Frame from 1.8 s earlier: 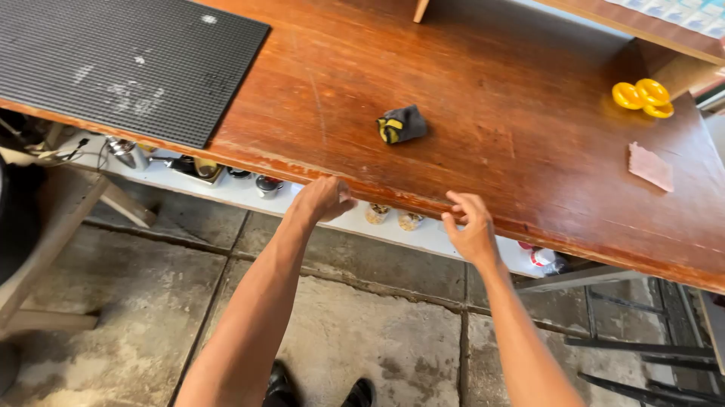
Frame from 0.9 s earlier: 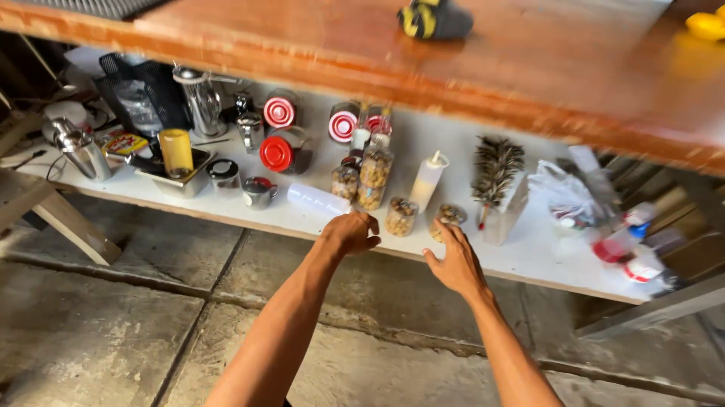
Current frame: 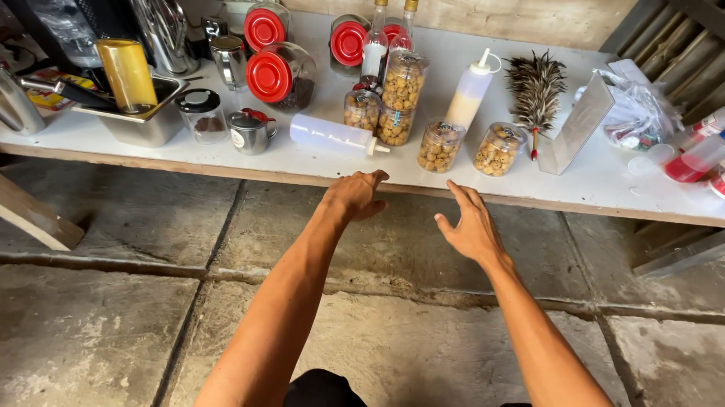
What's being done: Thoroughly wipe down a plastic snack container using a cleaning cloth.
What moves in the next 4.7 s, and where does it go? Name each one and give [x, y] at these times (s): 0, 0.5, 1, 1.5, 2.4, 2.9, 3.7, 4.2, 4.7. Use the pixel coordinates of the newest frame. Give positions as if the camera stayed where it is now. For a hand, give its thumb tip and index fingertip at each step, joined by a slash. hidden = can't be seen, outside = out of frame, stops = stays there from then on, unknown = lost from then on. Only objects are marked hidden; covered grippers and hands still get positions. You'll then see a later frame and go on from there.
clear plastic snack container: [439, 146] [439, 146] [439, 146] [439, 146] [426, 147] [423, 146] [421, 153] [433, 150] [438, 152]
left hand: [382, 204]/[384, 180] [384, 208]/[387, 181] [417, 200]/[414, 173] [416, 187]/[411, 157] [424, 166]/[419, 125] [422, 163]/[415, 122] [426, 166]/[412, 144] [438, 173]/[421, 145] [450, 175]/[427, 145]
right hand: [439, 219]/[449, 182] [449, 207]/[461, 173] [458, 192]/[466, 161] [453, 176]/[466, 139] [418, 156]/[438, 120] [410, 159]/[438, 119] [409, 168]/[430, 139] [419, 168]/[442, 137] [424, 175]/[437, 138]

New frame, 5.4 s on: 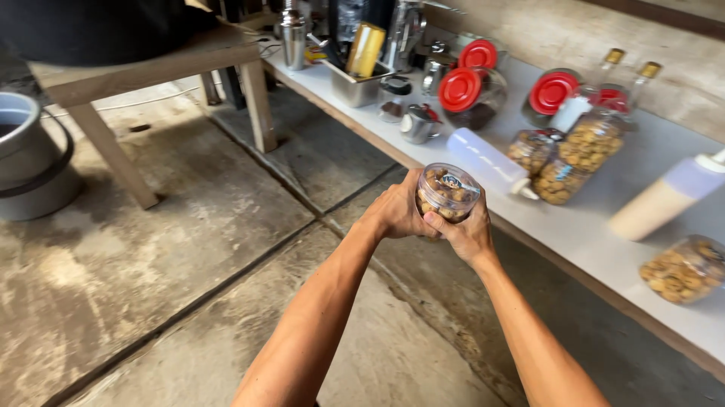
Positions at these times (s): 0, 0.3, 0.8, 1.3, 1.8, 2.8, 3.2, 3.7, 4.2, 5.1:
clear plastic snack container: [446, 194] [356, 190] [281, 183] [238, 97] hidden hidden hidden hidden hidden hidden
left hand: [443, 228]/[432, 181] [355, 224]/[345, 173] [281, 216]/[268, 168] [250, 138]/[224, 79] unknown
right hand: [421, 214]/[461, 180] [337, 212]/[378, 170] [272, 216]/[309, 170] [236, 140]/[280, 88] unknown

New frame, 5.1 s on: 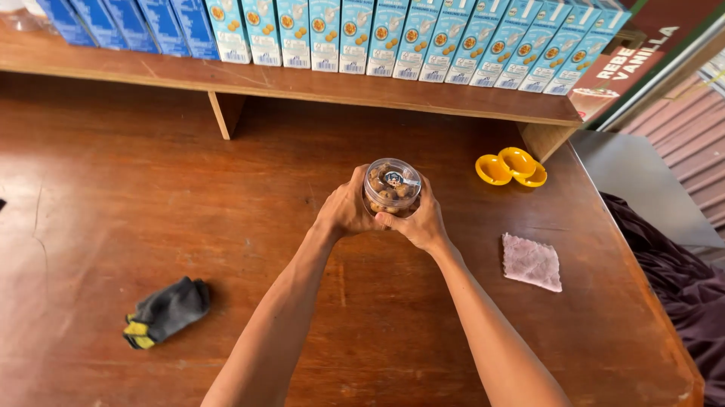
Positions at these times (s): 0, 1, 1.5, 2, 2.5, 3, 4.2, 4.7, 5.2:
clear plastic snack container: [392, 189] [403, 227] [407, 237] stops
pink cleaning cloth: [531, 262] [531, 262] [531, 262] [531, 262] [531, 262] [531, 262] [532, 270] [537, 266] [547, 265]
left hand: [393, 220]/[377, 169] [408, 261]/[386, 211] [350, 239]/[353, 224] [377, 195]/[373, 174] [440, 199]/[441, 181] [532, 215]/[534, 196] [530, 250]/[530, 245] [531, 253]/[532, 248] [546, 282]/[549, 256]
right hand: [376, 216]/[409, 170] [396, 257]/[415, 208] [441, 216]/[429, 200] [444, 200]/[444, 173] [493, 218]/[499, 189] [588, 234]/[600, 209] [565, 264]/[567, 253] [565, 271]/[575, 264] [566, 273]/[571, 263]

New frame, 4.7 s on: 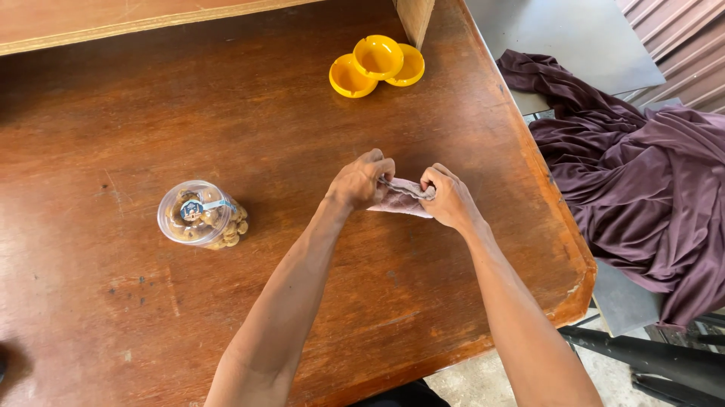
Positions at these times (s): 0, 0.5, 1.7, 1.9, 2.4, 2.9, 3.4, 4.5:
clear plastic snack container: [203, 216] [203, 216] [203, 216] [203, 216] [203, 216] [231, 218] [229, 218] [233, 212]
pink cleaning cloth: [402, 197] [410, 195] [263, 164] [205, 180] [180, 188] [207, 184] [205, 207] [204, 206]
left hand: [386, 188]/[385, 183] [400, 220]/[402, 188] [250, 171]/[252, 155] [200, 189]/[196, 173] [183, 204]/[172, 188] [215, 199]/[192, 169] [214, 226]/[191, 225] [203, 215]/[197, 207]
right hand: [420, 202]/[428, 191] [419, 204]/[421, 192] [273, 170]/[267, 161] [215, 187]/[208, 178] [177, 211]/[166, 169] [181, 269]/[206, 171] [186, 254]/[193, 183] [189, 258]/[199, 185]

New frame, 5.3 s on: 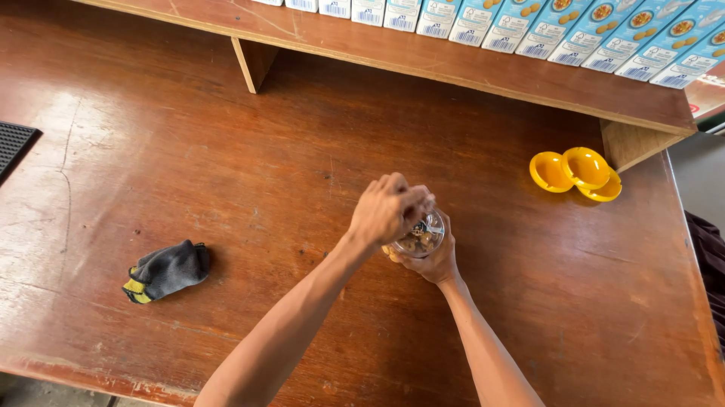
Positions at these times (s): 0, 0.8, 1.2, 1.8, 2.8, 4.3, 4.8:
pink cleaning cloth: [421, 207] [430, 208] [435, 222] [424, 213] [415, 209] [417, 195] [410, 195]
left hand: [419, 207]/[423, 202] [431, 209]/[434, 200] [430, 225]/[439, 217] [426, 219]/[424, 216] [408, 219]/[420, 195] [406, 205]/[414, 175] [402, 203]/[409, 179]
right hand: [389, 259]/[424, 209] [387, 256]/[420, 210] [384, 258]/[420, 210] [391, 260]/[424, 210] [419, 219]/[412, 211] [444, 218]/[419, 213] [438, 218]/[407, 214]

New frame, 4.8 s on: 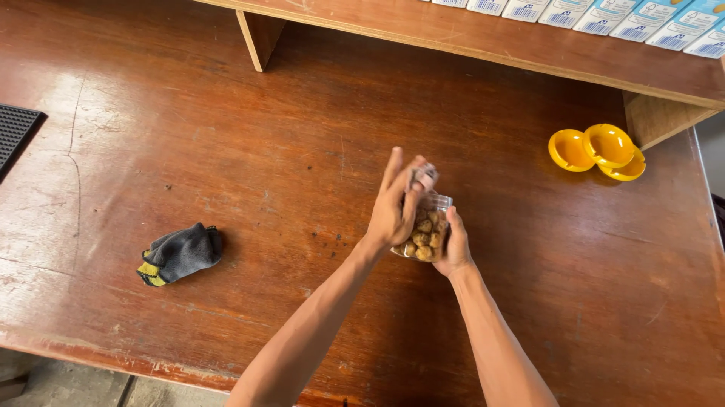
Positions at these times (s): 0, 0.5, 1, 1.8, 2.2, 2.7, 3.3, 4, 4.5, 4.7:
clear plastic snack container: [427, 228] [437, 224] [441, 219] [432, 225] [435, 223] [439, 221] [433, 214] [436, 213] [434, 215] [443, 204]
pink cleaning cloth: [424, 177] [432, 202] [445, 218] [421, 197] [431, 231] [426, 203] [410, 170] [405, 175] [401, 175] [420, 189]
left hand: [415, 186]/[423, 160] [429, 207]/[442, 181] [443, 227]/[458, 206] [422, 208]/[420, 169] [437, 265]/[450, 211] [438, 231]/[435, 178] [412, 180]/[416, 161] [408, 185]/[405, 164] [405, 181]/[410, 190] [421, 202]/[414, 170]
right hand: [453, 201]/[419, 197] [467, 197]/[428, 197] [462, 190]/[422, 188] [458, 203]/[419, 197] [458, 201]/[413, 194] [453, 199]/[446, 183] [447, 202]/[451, 178] [442, 204]/[458, 175] [438, 211]/[446, 179] [443, 204]/[456, 179]

